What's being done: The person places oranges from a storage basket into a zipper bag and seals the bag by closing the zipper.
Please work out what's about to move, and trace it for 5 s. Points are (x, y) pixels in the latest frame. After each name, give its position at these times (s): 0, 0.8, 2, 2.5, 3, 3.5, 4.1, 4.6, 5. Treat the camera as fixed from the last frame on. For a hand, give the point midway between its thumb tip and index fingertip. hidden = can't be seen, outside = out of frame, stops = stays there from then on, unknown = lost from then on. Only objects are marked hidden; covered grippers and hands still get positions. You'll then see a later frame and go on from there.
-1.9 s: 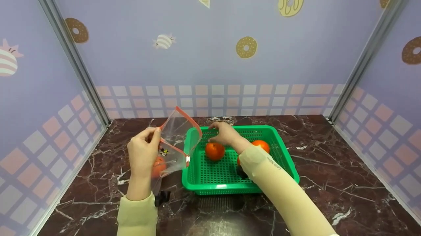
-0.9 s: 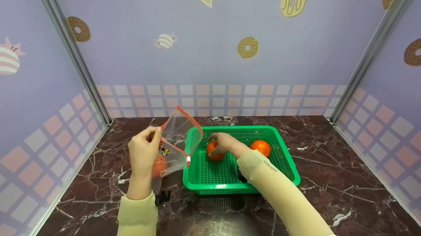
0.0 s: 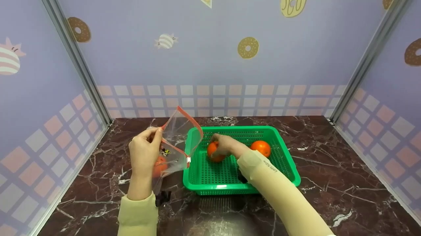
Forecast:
orange: (217, 151) (217, 151) (214, 141) (214, 137) (215, 130) (214, 126) (208, 124) (196, 128) (188, 133)
right hand: (209, 147) (210, 146) (209, 135) (210, 130) (212, 123) (212, 119) (206, 117) (194, 122) (185, 127)

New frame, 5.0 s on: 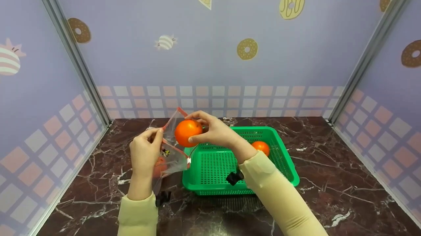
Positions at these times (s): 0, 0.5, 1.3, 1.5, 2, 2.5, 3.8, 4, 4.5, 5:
orange: (188, 133) (186, 139) (169, 157) stops
right hand: (185, 127) (181, 132) (182, 133) (183, 133) (184, 133) (190, 132) (218, 140) (221, 143) (234, 150) (244, 154)

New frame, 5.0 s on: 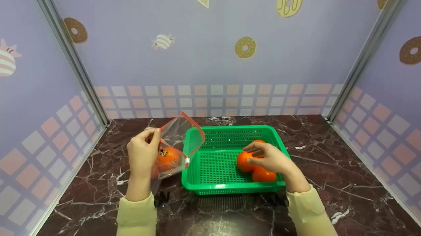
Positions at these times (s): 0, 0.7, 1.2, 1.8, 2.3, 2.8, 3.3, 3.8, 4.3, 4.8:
orange: (264, 174) (264, 174) (263, 174) (261, 174) (262, 174) (263, 173) (263, 171) (265, 170) (263, 168) (258, 159)
right hand: (243, 153) (251, 164) (254, 167) (253, 172) (253, 171) (254, 169) (256, 165) (257, 163) (256, 160) (252, 151)

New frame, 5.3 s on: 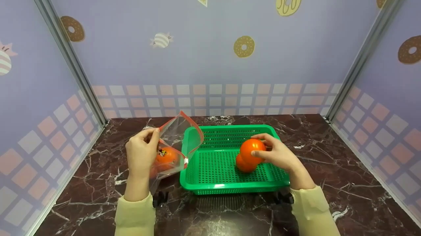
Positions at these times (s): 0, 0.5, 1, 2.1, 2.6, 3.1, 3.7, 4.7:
orange: (253, 151) (246, 148) (241, 145) (211, 128) (199, 126) (188, 129) (183, 135) (178, 143)
right hand: (248, 143) (244, 138) (240, 136) (210, 118) (197, 116) (184, 119) (179, 125) (179, 130)

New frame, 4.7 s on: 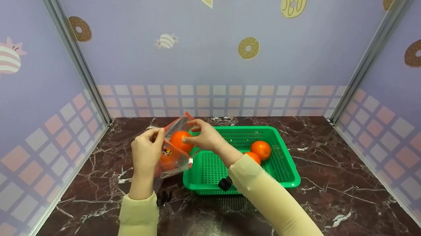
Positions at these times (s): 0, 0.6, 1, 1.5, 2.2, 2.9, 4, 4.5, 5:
clear zipper bag with red seal: (174, 150) (174, 149) (175, 149) (162, 149) (162, 152) (169, 152) stops
orange: (168, 159) (168, 159) (168, 159) (158, 162) (159, 164) hidden hidden hidden hidden
orange: (182, 143) (177, 150) (177, 150) (172, 150) (174, 154) stops
left hand: (162, 127) (161, 127) (159, 126) (136, 124) (140, 126) (155, 127) stops
right hand: (182, 130) (189, 125) (198, 134) (187, 123) (182, 123) (190, 128) (214, 135) (224, 142) (229, 151)

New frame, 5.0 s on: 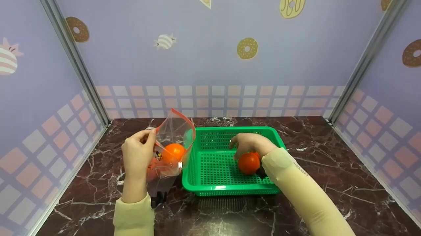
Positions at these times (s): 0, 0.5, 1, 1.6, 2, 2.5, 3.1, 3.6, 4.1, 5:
orange: (249, 163) (250, 163) (249, 165) (249, 164) (244, 160) (237, 155) (228, 148) (224, 142) (219, 135) (197, 126)
right hand: (229, 152) (233, 159) (240, 165) (239, 161) (234, 155) (228, 149) (221, 139) (220, 131) (216, 124) (196, 115)

